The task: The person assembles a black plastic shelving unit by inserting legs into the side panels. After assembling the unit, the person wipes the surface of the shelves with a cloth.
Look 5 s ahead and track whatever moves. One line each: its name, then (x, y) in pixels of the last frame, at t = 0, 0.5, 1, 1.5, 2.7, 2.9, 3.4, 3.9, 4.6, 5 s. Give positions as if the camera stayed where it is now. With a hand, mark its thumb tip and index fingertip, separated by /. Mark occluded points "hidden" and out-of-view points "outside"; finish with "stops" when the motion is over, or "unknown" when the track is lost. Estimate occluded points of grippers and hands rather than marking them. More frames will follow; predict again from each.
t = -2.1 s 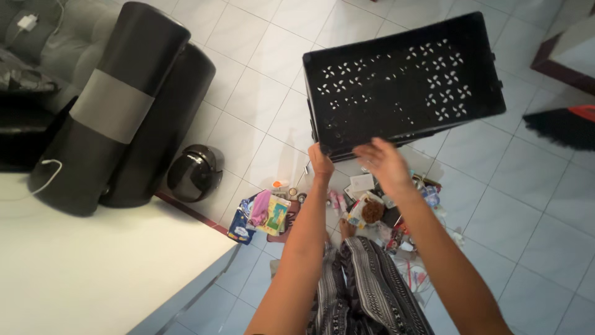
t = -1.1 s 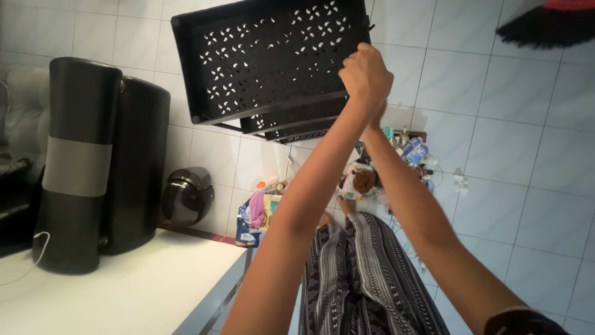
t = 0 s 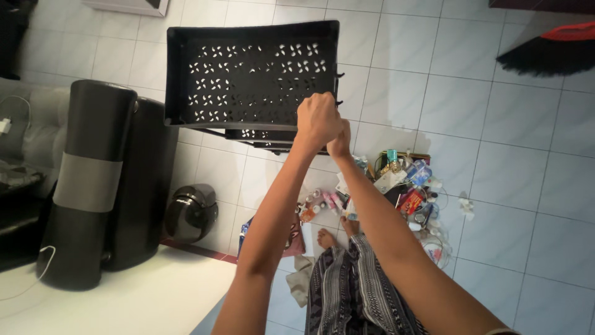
black plastic shelf tray with side hooks: (253, 76) (276, 70) (273, 79) (305, 73) (296, 96) (256, 74) (245, 182) (322, 186) (344, 203) (311, 211)
black perforated plastic shelf tray: (274, 135) (277, 126) (274, 135) (289, 131) (317, 139) (316, 134) (315, 128) (313, 122) stops
black plastic tiered shelving unit: (279, 145) (283, 142) (283, 147) (296, 149) (324, 154) (323, 154) (317, 151) (312, 149) stops
single black rod: hidden hidden hidden hidden (229, 156) (234, 156) (248, 189) (260, 218) (255, 263) (239, 285)
left hand: (334, 113)/(329, 112) (350, 121)/(342, 120) (350, 119)/(343, 121) (348, 128)/(334, 106) (235, 139)/(248, 153) (238, 138)/(249, 152) (259, 161)/(257, 162) (306, 191)/(305, 184) (279, 224)/(275, 219) (254, 236)/(254, 235)
right hand: (332, 119)/(327, 113) (339, 113)/(338, 117) (335, 123)/(337, 128) (378, 107)/(376, 105) (200, 144)/(225, 126) (191, 149)/(223, 130) (219, 274)/(230, 267) (350, 212)/(370, 195) (385, 210)/(390, 202) (350, 212)/(352, 201)

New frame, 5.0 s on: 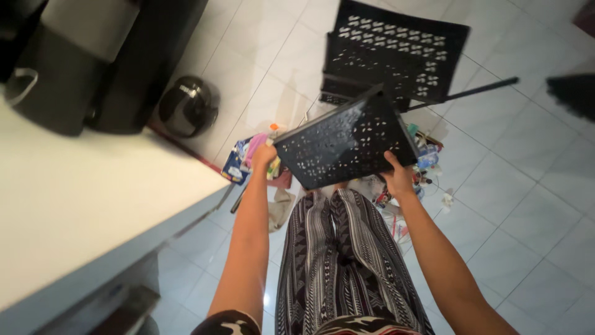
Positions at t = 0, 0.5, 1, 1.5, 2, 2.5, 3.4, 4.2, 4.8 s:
black plastic shelf tray with side hooks: (346, 141) (319, 150) (255, 93) (267, 83) (273, 84) stops
black plastic tiered shelving unit: (363, 84) (363, 84) (363, 84) (363, 84) (363, 84) (363, 84) (371, 76) (374, 75) (377, 73)
single black rod: (248, 184) (259, 171) (235, 92) (251, 85) (266, 92) (282, 100) stops
bunch of black rods: (326, 55) (326, 55) hidden hidden hidden hidden (332, 70) stops
left hand: (271, 146)/(269, 146) (248, 134)/(248, 134) (214, 104)/(216, 107) (245, 99)/(246, 104) (258, 104)/(256, 105) (249, 115)/(247, 120) (329, 77)/(323, 56) (331, 76)/(329, 57) (335, 71)/(335, 55)
right hand: (388, 155)/(390, 147) (335, 157)/(347, 151) (282, 96)/(284, 97) (293, 81)/(294, 83) (295, 87)/(297, 87) (307, 115)/(307, 115) (317, 49)/(324, 73) (316, 67)/(317, 71) (327, 46)/(325, 57)

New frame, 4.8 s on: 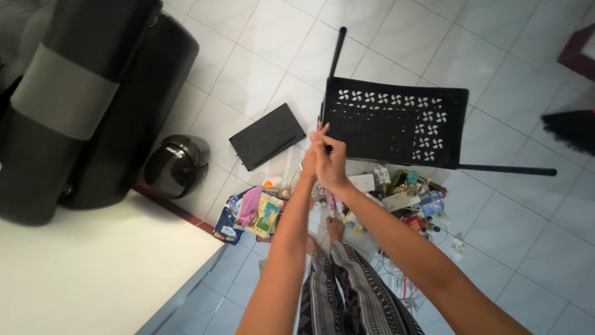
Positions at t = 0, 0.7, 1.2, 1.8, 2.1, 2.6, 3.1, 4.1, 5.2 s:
black perforated plastic shelf tray: (395, 123) (393, 132) (389, 138) (395, 148) (379, 138) (378, 135) (365, 131) (368, 132) (428, 130)
black plastic tiered shelving unit: (372, 132) (364, 142) (364, 148) (365, 153) (354, 152) (360, 153) (360, 148) (350, 150) (374, 145)
bunch of black rods: (327, 149) (379, 62) (320, 93) (330, 100) (404, 33) (500, 197) (544, 168) (334, 213) (342, 234)
left hand: (329, 143)/(327, 125) (345, 167)/(314, 130) (327, 113)/(311, 95) (325, 124)/(323, 116) (310, 118)/(307, 108) (402, 153)/(399, 121) (408, 164)/(418, 151) (320, 180)/(314, 174) (325, 211)/(321, 199)
right hand: (318, 134)/(317, 141) (362, 44)/(364, 36) (304, 80)/(318, 102) (303, 105)/(321, 114) (358, 55)/(384, 71) (510, 185)/(506, 175) (513, 138)/(508, 148) (340, 176)/(336, 177) (361, 203)/(358, 207)

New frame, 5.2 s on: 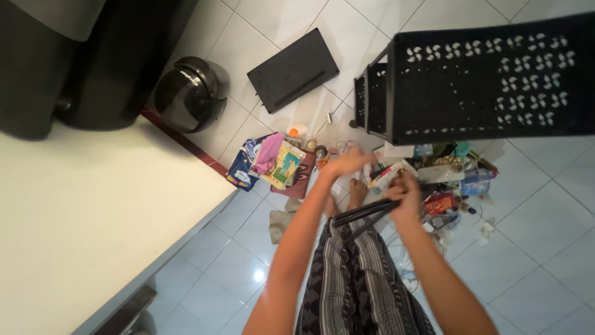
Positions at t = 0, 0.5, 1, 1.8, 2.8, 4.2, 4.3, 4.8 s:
black perforated plastic shelf tray: (493, 82) (493, 82) (493, 82) (493, 82) (499, 76) (516, 59) (509, 59) (482, 73)
black plastic tiered shelving unit: (418, 98) (418, 98) (418, 98) (418, 98) (440, 92) (482, 78) (474, 79) (459, 92)
bunch of black rods: (381, 207) (309, 110) (312, 108) (317, 110) stops
left hand: (361, 174)/(357, 159) (294, 130)/(289, 122) (274, 112)/(269, 102) (324, 141)/(317, 131) (384, 107)/(403, 106) (480, 116)/(458, 113) (475, 128)/(459, 124) (444, 139)/(431, 142)
right hand: (407, 172)/(402, 177) (318, 97)/(314, 100) (319, 93)/(317, 96) (360, 162)/(354, 161) (415, 130)/(414, 128) (519, 162)/(502, 150) (499, 164)/(480, 154) (428, 127)/(424, 121)

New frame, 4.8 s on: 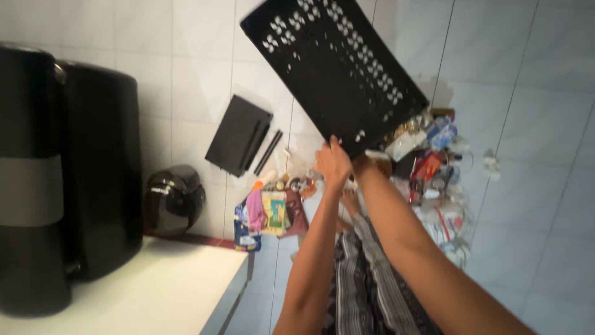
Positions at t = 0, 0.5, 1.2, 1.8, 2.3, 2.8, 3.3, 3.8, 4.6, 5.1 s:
black perforated plastic shelf tray: (335, 70) (307, 61) (295, 77) (286, 84) (305, 75) (304, 59) (292, 79) (299, 97) (285, 94) (278, 96)
black plastic tiered shelving unit: (330, 93) (308, 83) (294, 95) (286, 100) (302, 98) (303, 97) (297, 102) (310, 98) (289, 110) (292, 106)
left hand: (333, 139)/(333, 143) (272, 113)/(265, 117) (315, 153)/(320, 155) (306, 158)/(299, 157) (274, 170)/(265, 159) (236, 111)/(234, 110) (330, 126)/(326, 125) (332, 150)/(339, 152) (256, 127)/(261, 132) (228, 110)/(229, 114)
right hand: (332, 129)/(331, 124) (381, 121)/(360, 133) (318, 140)/(314, 137) (311, 132)/(304, 133) (350, 137)/(338, 138) (410, 103)/(385, 105) (352, 127)/(342, 127) (347, 116)/(337, 112) (369, 143)/(372, 155) (340, 61)/(307, 73)

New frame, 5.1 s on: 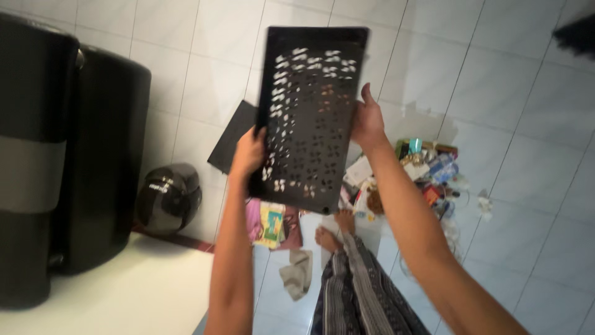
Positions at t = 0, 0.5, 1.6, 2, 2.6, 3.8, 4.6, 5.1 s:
black perforated plastic shelf tray: (309, 119) (318, 126) (350, 134) (351, 114) (318, 106) (314, 96) (232, 159) (233, 144)
black plastic tiered shelving unit: (321, 130) (324, 132) (337, 128) (342, 125) (335, 87) hidden (345, 106) (345, 106)
left hand: (260, 128)/(259, 130) (268, 133)/(269, 136) (311, 111)/(308, 107) (336, 71)/(342, 70) (408, 143)/(388, 126) (363, 194)/(351, 178) (230, 223)/(222, 212) (221, 211)/(219, 206)
right hand: (372, 93)/(339, 99) (359, 121)/(343, 126) (377, 140)/(361, 138) (474, 129)/(464, 115) (402, 153)/(385, 145) (383, 173)/(374, 175) (255, 187)/(260, 183) (246, 172)/(252, 162)

